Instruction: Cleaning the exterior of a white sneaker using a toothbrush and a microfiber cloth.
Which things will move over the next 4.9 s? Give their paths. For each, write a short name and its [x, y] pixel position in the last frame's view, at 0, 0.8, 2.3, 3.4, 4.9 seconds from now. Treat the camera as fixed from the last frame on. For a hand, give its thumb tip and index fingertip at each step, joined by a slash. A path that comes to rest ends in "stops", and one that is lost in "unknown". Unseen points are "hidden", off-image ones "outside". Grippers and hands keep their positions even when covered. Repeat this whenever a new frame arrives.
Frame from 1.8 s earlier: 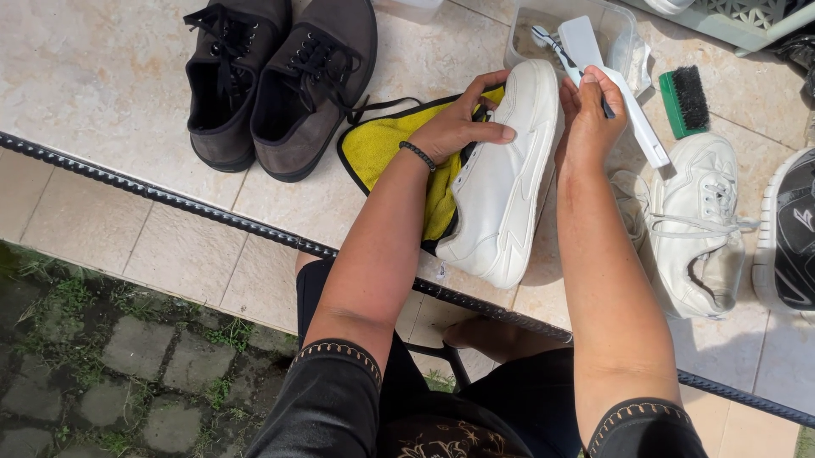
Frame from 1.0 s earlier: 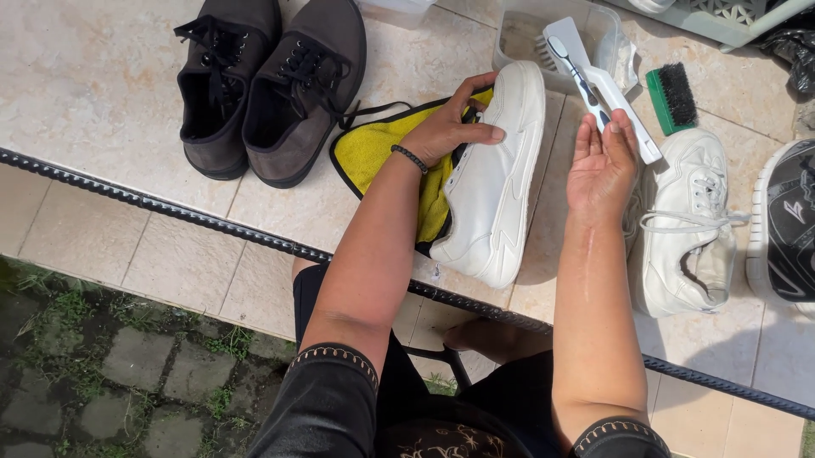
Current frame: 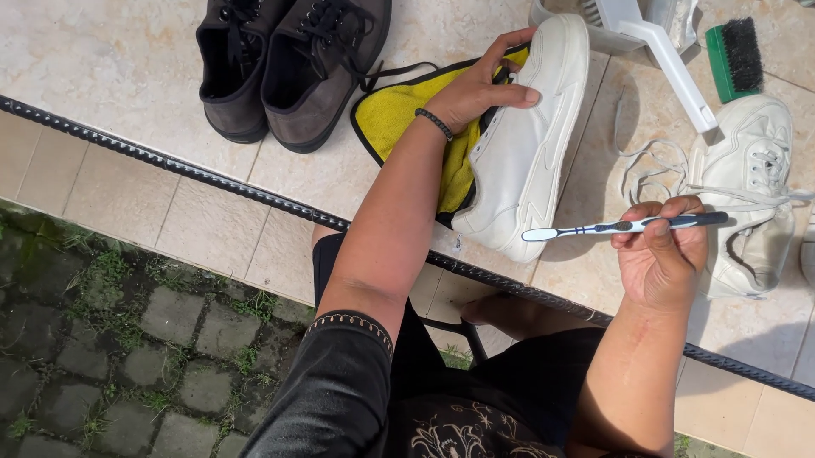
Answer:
blue and white toothbrush: [624, 226] [635, 233] [651, 243] [644, 170] [665, 64]
right hand: [652, 220]/[667, 213] [638, 227]/[666, 218] [674, 235]/[692, 229] [676, 171]/[695, 177] [705, 60]/[718, 69]

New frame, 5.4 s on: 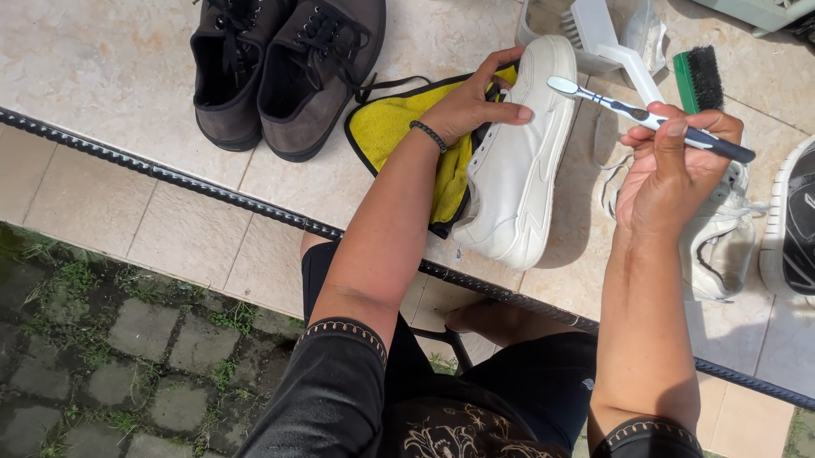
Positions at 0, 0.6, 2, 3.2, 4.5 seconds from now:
white sneaker: [521, 155] [522, 155] [527, 171] [591, 264] [591, 264]
blue and white toothbrush: [649, 120] [644, 56] [611, 186] [590, 244] [625, 89]
yellow microfiber cloth: [407, 137] [407, 137] [407, 137] hidden [487, 179]
right hand: [676, 117]/[693, 122] [669, 50]/[683, 57] [638, 194]/[649, 198] [629, 235]/[619, 241] [668, 126]/[654, 122]

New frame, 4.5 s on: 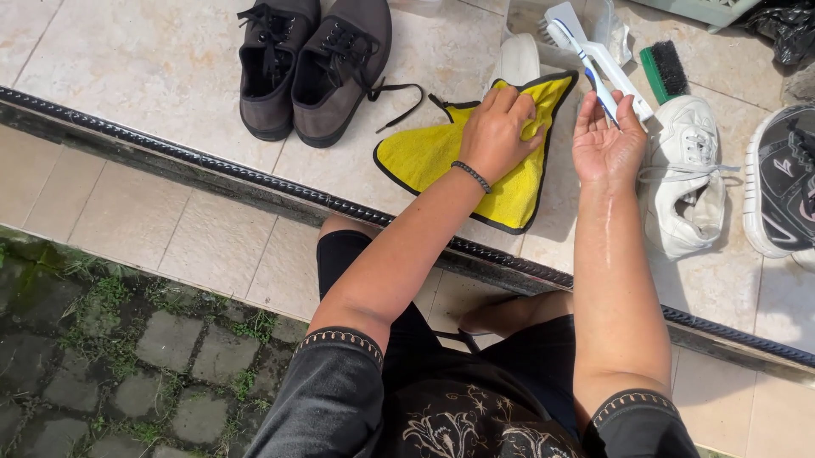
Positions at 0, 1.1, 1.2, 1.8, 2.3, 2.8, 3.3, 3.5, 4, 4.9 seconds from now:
blue and white toothbrush: [590, 70] [577, 131] [573, 122] [566, 109] [564, 108] [564, 110] [564, 110] [563, 108] [562, 114] [561, 115]
yellow microfiber cloth: [481, 155] [491, 145] [486, 157] [476, 171] [471, 190] [486, 200] [495, 197] [491, 203] [488, 211] [498, 224]
left hand: [541, 128]/[524, 112] [544, 121]/[539, 99] [547, 135]/[542, 108] [536, 227]/[525, 156] [526, 205]/[519, 204] [533, 237]/[549, 220] [537, 224]/[547, 200] [537, 242]/[554, 220] [534, 219]/[540, 178] [532, 158]/[528, 134]
right hand: [629, 95]/[619, 96] [601, 138]/[591, 124] [602, 138]/[592, 125] [603, 139]/[592, 127] stops

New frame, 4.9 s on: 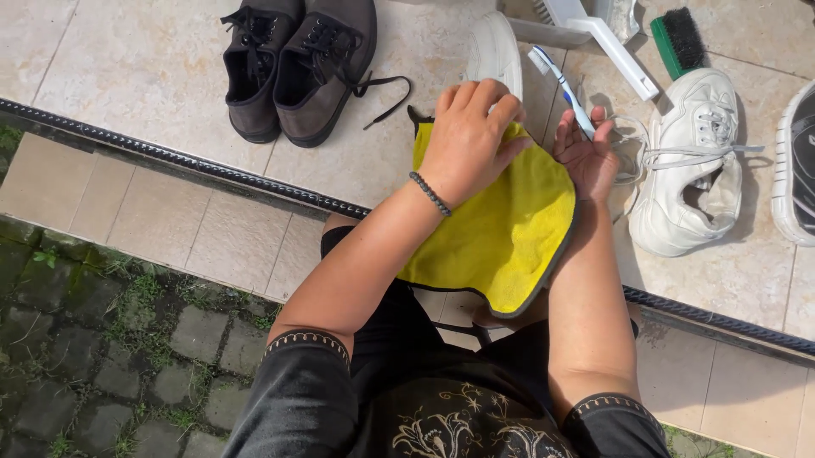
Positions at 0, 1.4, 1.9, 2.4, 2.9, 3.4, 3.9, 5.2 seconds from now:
blue and white toothbrush: [567, 93] [563, 89] [565, 90] [569, 84] [569, 84] [574, 94] [578, 101] [599, 105]
yellow microfiber cloth: [494, 214] [475, 197] [482, 196] [496, 175] [482, 179] [492, 134] [493, 159] [493, 196]
left hand: [523, 143]/[515, 117] [539, 225]/[536, 169] [543, 201]/[539, 142] [533, 150]/[533, 113] [541, 177]/[546, 136] [542, 129]/[510, 56] [551, 193]/[532, 140] [543, 238]/[549, 229]
right hand: [611, 123]/[598, 108] [611, 123]/[594, 107] [613, 121]/[596, 108] [610, 120]/[597, 107] [612, 119]/[601, 107] [613, 117]/[599, 103] [618, 118]/[602, 102] [639, 127]/[616, 122]

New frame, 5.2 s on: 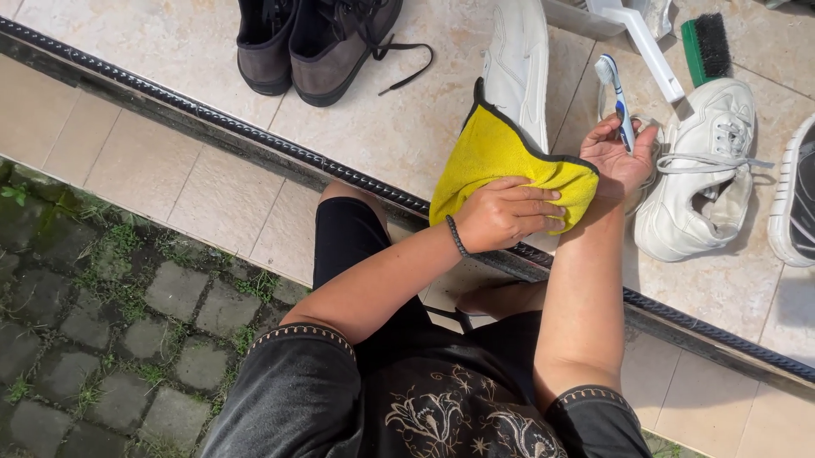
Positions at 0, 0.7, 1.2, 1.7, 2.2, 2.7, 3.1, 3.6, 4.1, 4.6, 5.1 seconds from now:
white sneaker: [516, 95] [516, 95] [516, 95] [529, 105] [553, 104] [571, 95] [569, 98] [556, 114] [541, 103] stops
blue and white toothbrush: [620, 104] [617, 102] [617, 103] [618, 103] [622, 103] [615, 92] [603, 91] [604, 94] [612, 58] outside [608, 9]
yellow microfiber cloth: [507, 181] [499, 98] [498, 107] [475, 132] [495, 131] [533, 141] [529, 133] [519, 126] [482, 90] [488, 124] [490, 131]
left hand: [552, 230]/[559, 221] [524, 73]/[526, 30] [525, 63]/[531, 51] [483, 90]/[476, 56] [506, 88]/[513, 50] [531, 110]/[524, 72] [539, 122]/[530, 69] [531, 114]/[534, 72] [451, 59]/[463, 27] [499, 73]/[491, 81] [493, 81]/[491, 74]
right hand: [656, 132]/[635, 123] [654, 128]/[637, 126] [655, 125]/[637, 124] [655, 126]/[638, 124] [659, 126]/[639, 124] [655, 123]/[636, 120] [646, 121]/[628, 118] [644, 122]/[626, 118] [658, 89]/[644, 87] outside [642, 27]/[644, 25]

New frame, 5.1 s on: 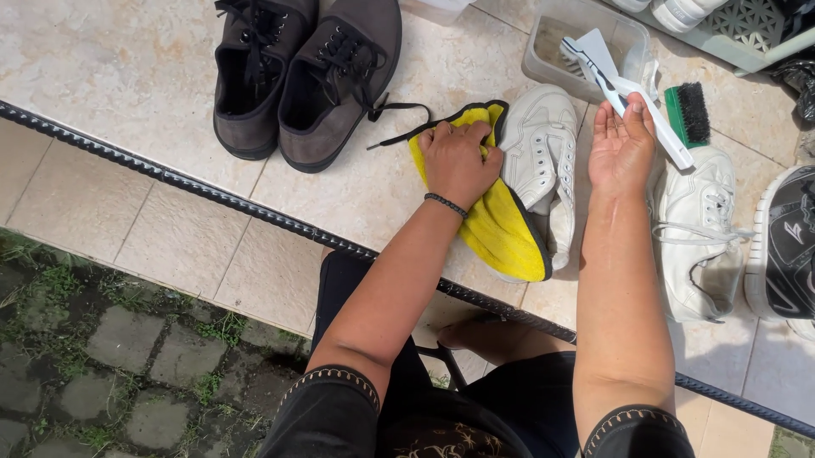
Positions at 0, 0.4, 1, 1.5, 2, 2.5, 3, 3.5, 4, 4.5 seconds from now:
blue and white toothbrush: [601, 80] [627, 116] [638, 125] [602, 132] [609, 124] [621, 109] [596, 129] [628, 112] [602, 118] [611, 98]
left hand: [491, 148]/[488, 139] [503, 153]/[492, 151] [532, 174]/[498, 150] [530, 168]/[499, 152] [484, 143]/[482, 141] [480, 140]/[479, 144] [481, 139]/[479, 143] [481, 138]/[480, 145] [476, 136]/[476, 141] [473, 138]/[472, 147]
right hand: [636, 103]/[634, 97] [685, 124]/[666, 123] [680, 117]/[676, 121] [650, 131]/[643, 135] [649, 113]/[651, 117] [652, 101]/[654, 106] [638, 109]/[641, 115] [663, 107]/[664, 112] [643, 99]/[648, 105] [635, 79]/[640, 86]

